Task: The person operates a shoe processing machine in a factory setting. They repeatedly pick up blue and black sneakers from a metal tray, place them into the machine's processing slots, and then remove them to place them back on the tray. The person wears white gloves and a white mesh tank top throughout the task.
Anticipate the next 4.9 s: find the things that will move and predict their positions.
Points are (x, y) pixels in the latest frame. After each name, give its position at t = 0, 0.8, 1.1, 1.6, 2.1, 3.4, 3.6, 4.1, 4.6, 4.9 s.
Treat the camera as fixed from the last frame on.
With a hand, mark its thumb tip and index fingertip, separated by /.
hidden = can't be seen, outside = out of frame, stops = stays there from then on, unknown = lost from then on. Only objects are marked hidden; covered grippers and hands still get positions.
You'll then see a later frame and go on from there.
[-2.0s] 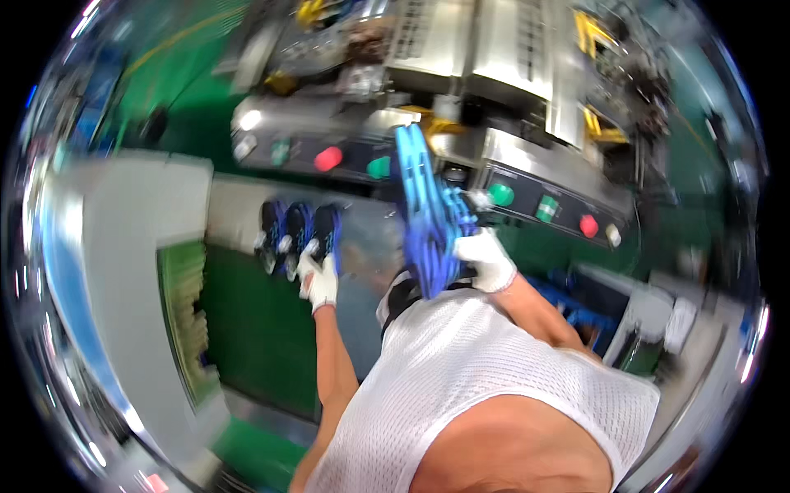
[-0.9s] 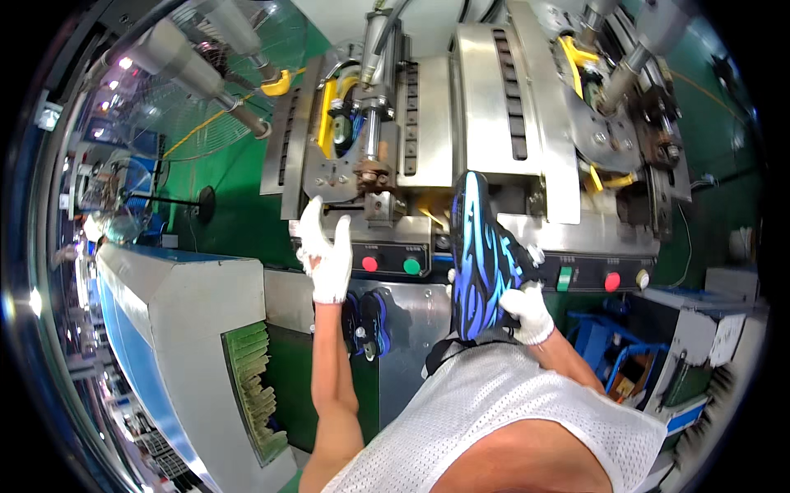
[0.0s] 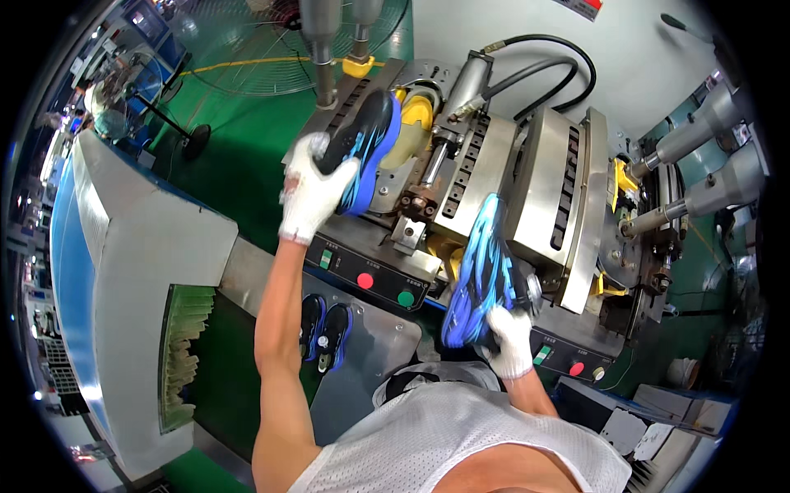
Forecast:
black and blue sneaker: (486, 274) (434, 122) (410, 121) (410, 120) (410, 120) hidden hidden hidden hidden hidden
black and blue sneaker: (363, 150) (324, 421) (270, 394) (264, 294) (253, 304) stops
black and blue sneaker: hidden hidden (181, 392) (181, 392) (181, 392) (181, 392) (188, 383) (196, 401) (304, 410) (466, 438)
left hand: (355, 166)/(325, 139) (328, 432)/(314, 435) (278, 398)/(261, 399) (275, 301)/(256, 292) (288, 364)/(274, 361) (198, 388)/(188, 391) (187, 384)/(185, 387) (210, 404)/(207, 403) (342, 418)/(337, 409) (478, 408)/(493, 386)
right hand: (486, 312)/(489, 288) (413, 121)/(419, 118) (383, 133)/(399, 121) (411, 343)/(410, 309) (404, 325)/(402, 292) (496, 415)/(505, 404) (498, 418)/(505, 411) (419, 402)/(424, 384) (352, 417)/(345, 396) (471, 429)/(471, 404)

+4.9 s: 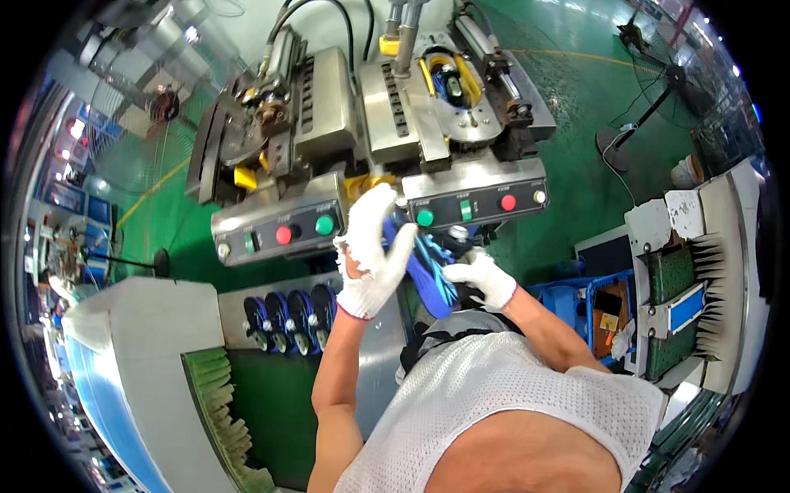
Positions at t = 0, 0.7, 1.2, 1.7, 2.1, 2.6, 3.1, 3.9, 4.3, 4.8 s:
black and blue sneaker: (323, 313) (323, 313) (323, 313) (323, 313) (323, 313) (316, 317) (339, 315) (632, 277) (679, 262) (681, 266)
black and blue sneaker: (427, 265) (576, 173) (494, 87) (449, 86) (441, 81) (441, 81) (441, 81) hidden hidden hidden
black and blue sneaker: (449, 84) (442, 88) (446, 99) (354, 309) (353, 308) (354, 315) (362, 303) (652, 336) (673, 331) (683, 325)
left hand: (410, 228)/(395, 196) (442, 95)/(422, 90) (432, 131)/(409, 112) (368, 320)/(344, 315) (377, 311)/(351, 314) (336, 326)/(309, 321) (348, 325)/(326, 323) (619, 291)/(615, 259) (669, 274)/(670, 251) (436, 315)/(426, 315)
right hand: (447, 273)/(438, 260) (577, 217)/(563, 203) (502, 103)/(498, 102) (435, 89)/(447, 91) (415, 164)/(414, 131) (372, 317)/(378, 284) (365, 312)/(377, 300) (639, 344)/(642, 350) (672, 325)/(676, 341) (535, 287)/(534, 274)

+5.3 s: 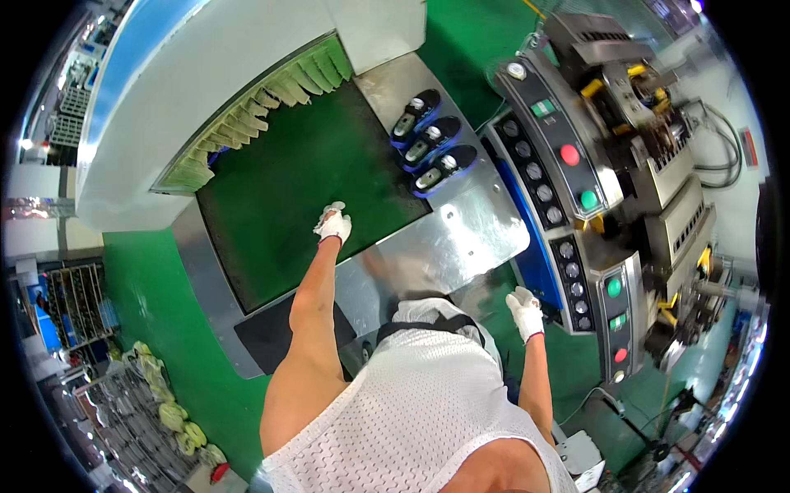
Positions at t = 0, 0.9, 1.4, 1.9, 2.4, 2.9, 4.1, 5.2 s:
black and blue sneaker: hidden hidden hidden (629, 105) (629, 105) (625, 99) (446, 224) (459, 199)
black and blue sneaker: (216, 157) (252, 170) (271, 177) (493, 211) (636, 244) (659, 260) (606, 107) (607, 89)
left hand: (346, 216)/(340, 205) (224, 141)/(220, 150) (258, 187)/(253, 181) (488, 244)/(497, 231) (650, 261)/(661, 250) (622, 110)/(622, 87) (444, 244)/(436, 221) (346, 137)/(345, 128)
right hand: (509, 298)/(517, 288) (444, 158)/(458, 136) (428, 150)/(445, 144) (479, 244)/(488, 212) (595, 271)/(598, 248) (644, 287)/(635, 254) (606, 100)/(608, 104) (513, 200)/(536, 169)

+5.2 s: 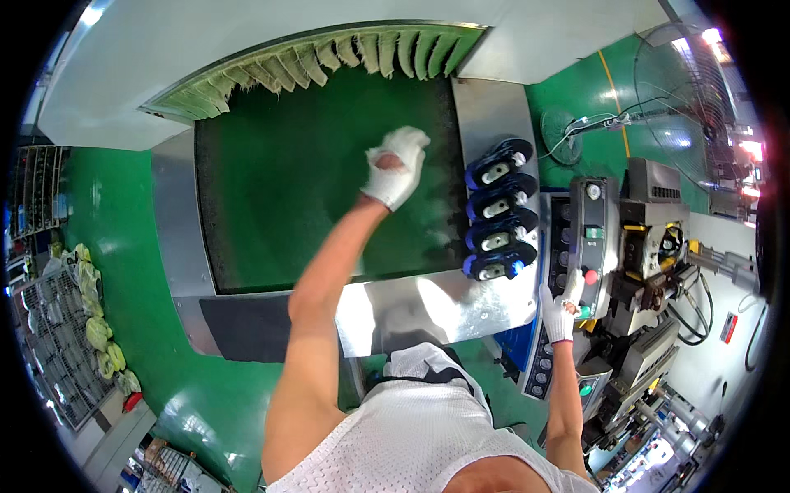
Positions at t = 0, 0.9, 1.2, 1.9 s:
black and blue sneaker: hidden hidden (287, 138) (555, 389)
left hand: (419, 154)/(421, 142) (217, 95)/(207, 92) (271, 141)/(267, 135) (572, 396)/(589, 394)
right hand: (545, 287)/(577, 270) (497, 236)/(522, 219) (486, 238)/(518, 222) (540, 386)/(551, 370)

